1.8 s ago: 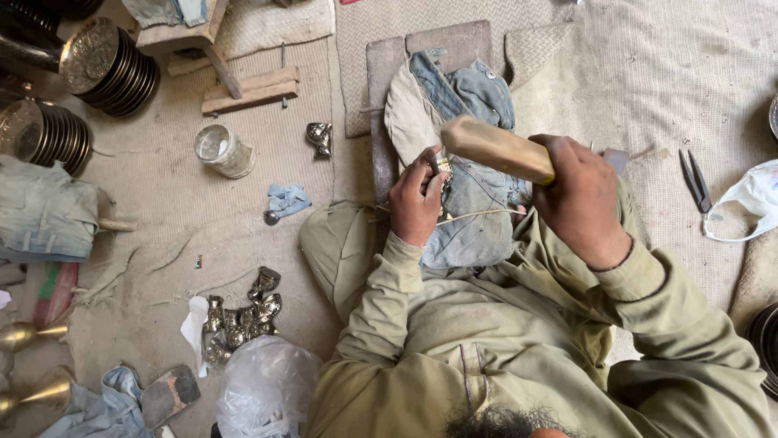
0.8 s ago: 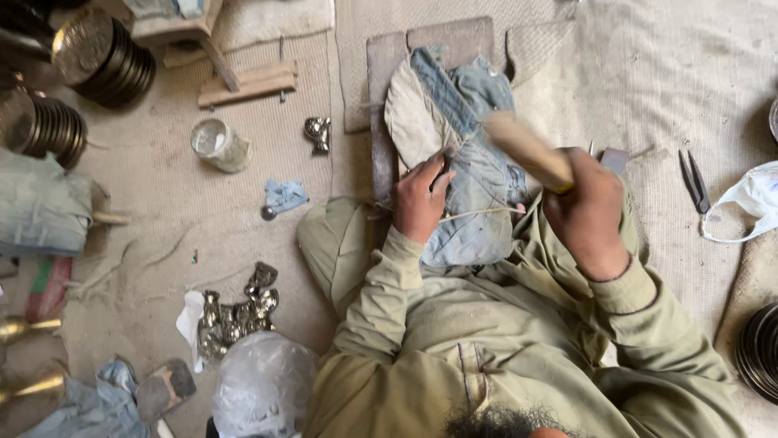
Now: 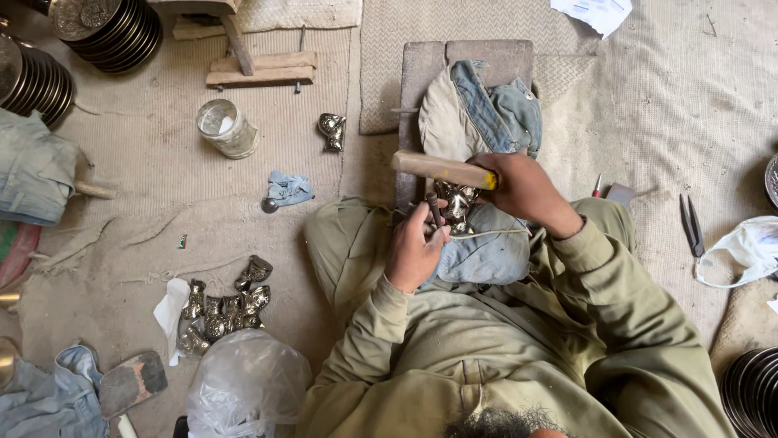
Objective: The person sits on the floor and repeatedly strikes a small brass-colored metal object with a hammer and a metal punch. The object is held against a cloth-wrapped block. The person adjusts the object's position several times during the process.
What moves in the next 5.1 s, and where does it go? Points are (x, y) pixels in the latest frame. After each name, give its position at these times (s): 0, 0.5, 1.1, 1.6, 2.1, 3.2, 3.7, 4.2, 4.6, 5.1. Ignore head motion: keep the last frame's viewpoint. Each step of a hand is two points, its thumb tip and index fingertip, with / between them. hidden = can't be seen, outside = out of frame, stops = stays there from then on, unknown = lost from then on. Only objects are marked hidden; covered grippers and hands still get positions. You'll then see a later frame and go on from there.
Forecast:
wooden mallet stick with yellow end: (447, 172) (522, 128) (509, 154) (563, 201) (587, 190) (587, 192) (589, 193) (587, 196) (587, 202) (577, 193)
dark metal punch: (435, 212) (456, 187) (469, 167) (463, 178) (461, 179) hidden hidden (466, 176) (474, 173) (485, 169)
small embossed brass ornament: (456, 204) (481, 191) (495, 182) (480, 193) stops
left hand: (447, 229)/(445, 207) (468, 198)/(471, 180) (477, 189)/(477, 171) (484, 179)/(478, 165) (474, 182)/(471, 163) (478, 180)/(476, 163) (475, 176)/(477, 159) (471, 178)/(472, 160) (479, 178)/(484, 165) (496, 175)/(499, 155)
right hand: (472, 202)/(464, 165) (491, 182)/(499, 159) (501, 189)/(513, 167) (572, 215)/(566, 177) (598, 192)/(591, 162) (594, 202)/(581, 162) (597, 206)/(589, 163) (604, 203)/(600, 164) (600, 218)/(599, 176) (581, 225)/(595, 205)

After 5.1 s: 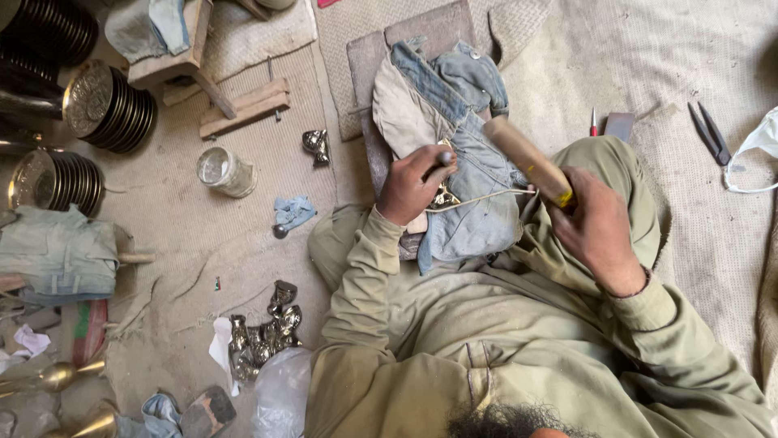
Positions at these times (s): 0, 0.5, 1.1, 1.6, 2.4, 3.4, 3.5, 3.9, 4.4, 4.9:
wooden mallet stick with yellow end: (535, 164) (537, 176) (535, 175) (540, 176) (547, 169) (541, 183) (531, 172) (489, 141) (454, 152) (449, 149)
dark metal punch: (438, 165) (447, 166) (450, 163) (457, 163) (458, 161) (459, 172) (458, 165) (402, 163) (411, 162) (421, 160)
small embossed brass ornament: (444, 185) (444, 185) (444, 185) (444, 185) (444, 185) (444, 185) (444, 185) (444, 185) (434, 188) (430, 192)
left hand: (451, 167)/(446, 149) (459, 172)/(462, 150) (460, 173)/(462, 151) (460, 173)/(465, 152) (460, 176)/(461, 156) (457, 180)/(468, 155) (455, 179)/(464, 154) (413, 172)/(406, 148) (416, 181)/(418, 152) (415, 175)/(414, 156)
right hand: (549, 196)/(556, 172) (558, 191)/(555, 162) (551, 183)/(551, 160) (557, 187)/(553, 160) (555, 182)/(556, 168) (551, 196)/(549, 169) (550, 193)/(547, 172) (467, 191)/(463, 160) (438, 193)/(445, 158) (440, 192)/(458, 164)

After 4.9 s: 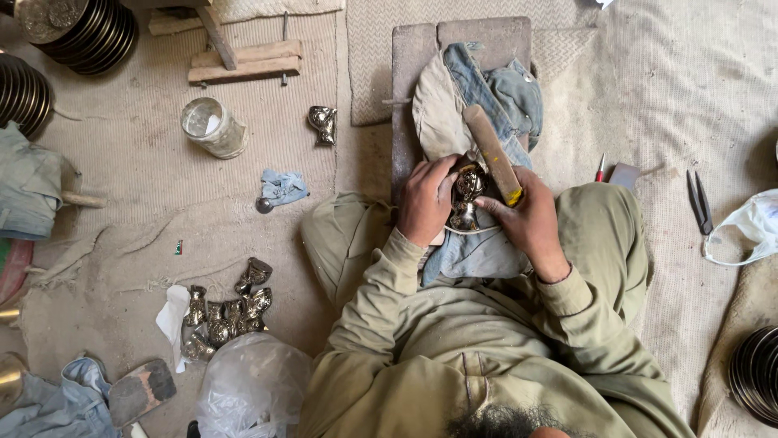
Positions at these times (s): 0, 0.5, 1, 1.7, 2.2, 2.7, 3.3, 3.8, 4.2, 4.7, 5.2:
wooden mallet stick with yellow end: (494, 156) (533, 175) (582, 171) (589, 176) (596, 174) (604, 175) (584, 190) (589, 160) (575, 180) (543, 108) (559, 122)
dark metal punch: (463, 160) (472, 161) (491, 174) (494, 182) (496, 183) (499, 184) (490, 176) (493, 171) (469, 168) stops
left hand: (451, 175)/(456, 154) (484, 179)/(480, 159) (492, 195)/(499, 157) (496, 204)/(503, 167) (496, 206)/(508, 173) (495, 205)/(510, 173) (497, 193)/(501, 164) (497, 192)/(500, 162) (486, 184)/(475, 167) stops
right hand: (473, 198)/(497, 173) (547, 222)/(548, 178) (599, 204)/(594, 156) (606, 188)/(583, 146) (610, 182)/(589, 149) (621, 190)/(600, 157) (601, 193)/(576, 166) (610, 165)/(594, 132) (596, 191)/(564, 162) (571, 123)/(524, 99) (572, 112)/(534, 104)

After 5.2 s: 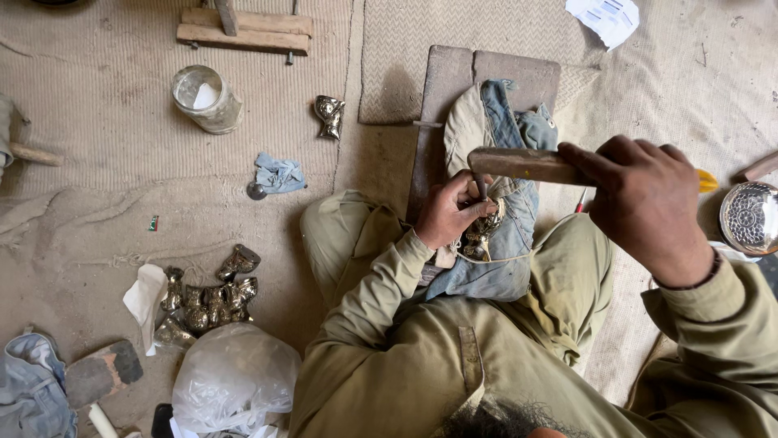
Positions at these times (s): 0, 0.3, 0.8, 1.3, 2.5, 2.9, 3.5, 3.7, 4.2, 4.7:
wooden mallet stick with yellow end: (586, 169) (581, 153) (584, 171) (594, 188) (631, 254) (588, 233) (623, 193) (602, 192) (602, 194) (608, 201)
dark metal punch: (481, 187) (480, 185) (483, 186) (484, 188) (522, 210) (493, 189) (497, 192) stops
left hand: (495, 207)/(488, 185) (495, 208)/(490, 186) (494, 207)/(493, 181) (496, 203)/(490, 192) (514, 221)/(535, 210) (501, 206)/(501, 189) (503, 211)/(501, 186) (503, 211)/(501, 187) (503, 211)/(503, 187) (505, 212)/(509, 183)
right hand: (599, 162)/(567, 147) (595, 163)/(568, 145) (596, 165)/(566, 144) (611, 199)/(593, 169) (621, 247)/(644, 235) (589, 252)/(603, 218) (620, 212)/(630, 175) (624, 204)/(609, 170) (622, 206)/(596, 180) (629, 204)/(606, 180)

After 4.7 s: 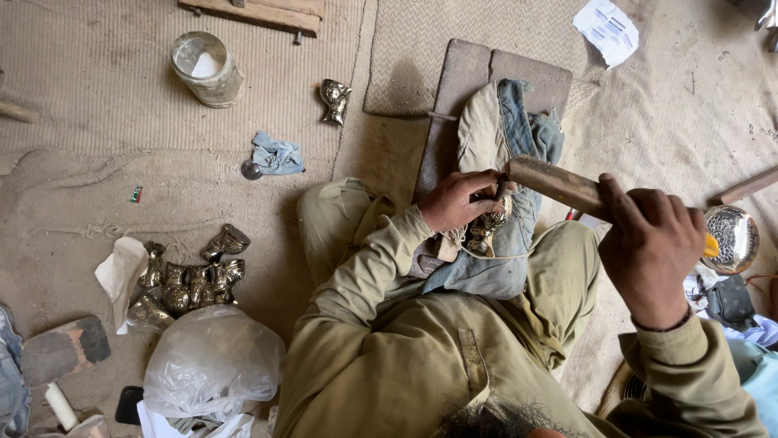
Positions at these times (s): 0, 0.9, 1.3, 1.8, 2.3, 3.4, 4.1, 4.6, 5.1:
wooden mallet stick with yellow end: (605, 203) (605, 199) (597, 193) (578, 216) (613, 215) (608, 218) (607, 222) (611, 225) (586, 237)
dark metal punch: (500, 191) (496, 191) (488, 190) (492, 195) (485, 196) (480, 198) (484, 196) (480, 195) (470, 191)
left hand: (502, 210)/(509, 182) (499, 210)/(506, 186) (496, 207)/(493, 191) (499, 211)/(498, 192) (500, 210)/(500, 188) (499, 215)/(501, 194) (499, 214)/(501, 194) (494, 213)/(497, 193) (479, 196)/(476, 181)
right hand: (624, 208)/(607, 183) (623, 206)/(611, 174) (610, 197)/(591, 167) (588, 227)/(577, 192) (628, 224)/(623, 189) (613, 232)/(609, 192) (613, 226)/(612, 191) (615, 237)/(620, 195) (589, 248)/(596, 213)

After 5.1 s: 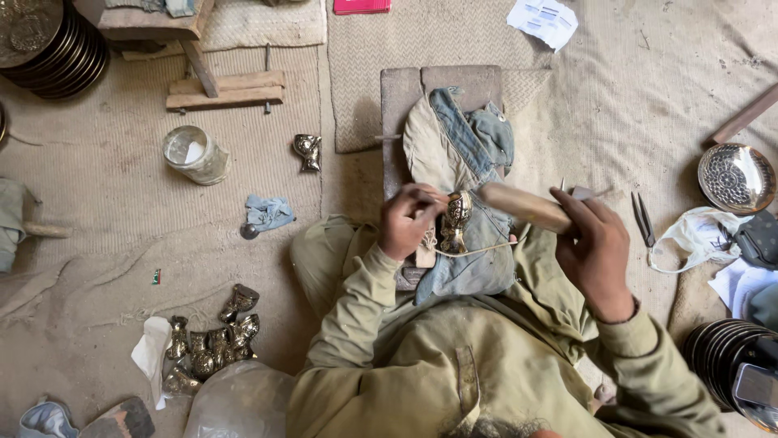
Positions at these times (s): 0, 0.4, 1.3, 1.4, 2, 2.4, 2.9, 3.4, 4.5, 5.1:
wooden mallet stick with yellow end: (553, 217) (525, 262) (520, 282) (520, 282) (499, 268) (506, 268) (571, 294) (562, 187) (517, 175) (512, 186)
dark metal punch: (434, 201) (431, 185) (467, 176) (477, 179) (458, 184) (444, 188) (426, 194) (447, 182) stops
left hand: (444, 203)/(437, 191) (439, 197)/(440, 181) (460, 191)/(464, 171) (463, 192)/(469, 172) outside outside (446, 209)/(441, 188) (457, 201)/(454, 170) stops
right hand: (567, 227)/(559, 192) (526, 287)/(538, 260) (469, 247)/(473, 241) (471, 245)/(471, 238) (518, 246)/(512, 239) (505, 259)/(491, 243) (553, 303)/(557, 282) (550, 240)/(562, 201) (535, 210)/(548, 187) (537, 209)/(552, 192)

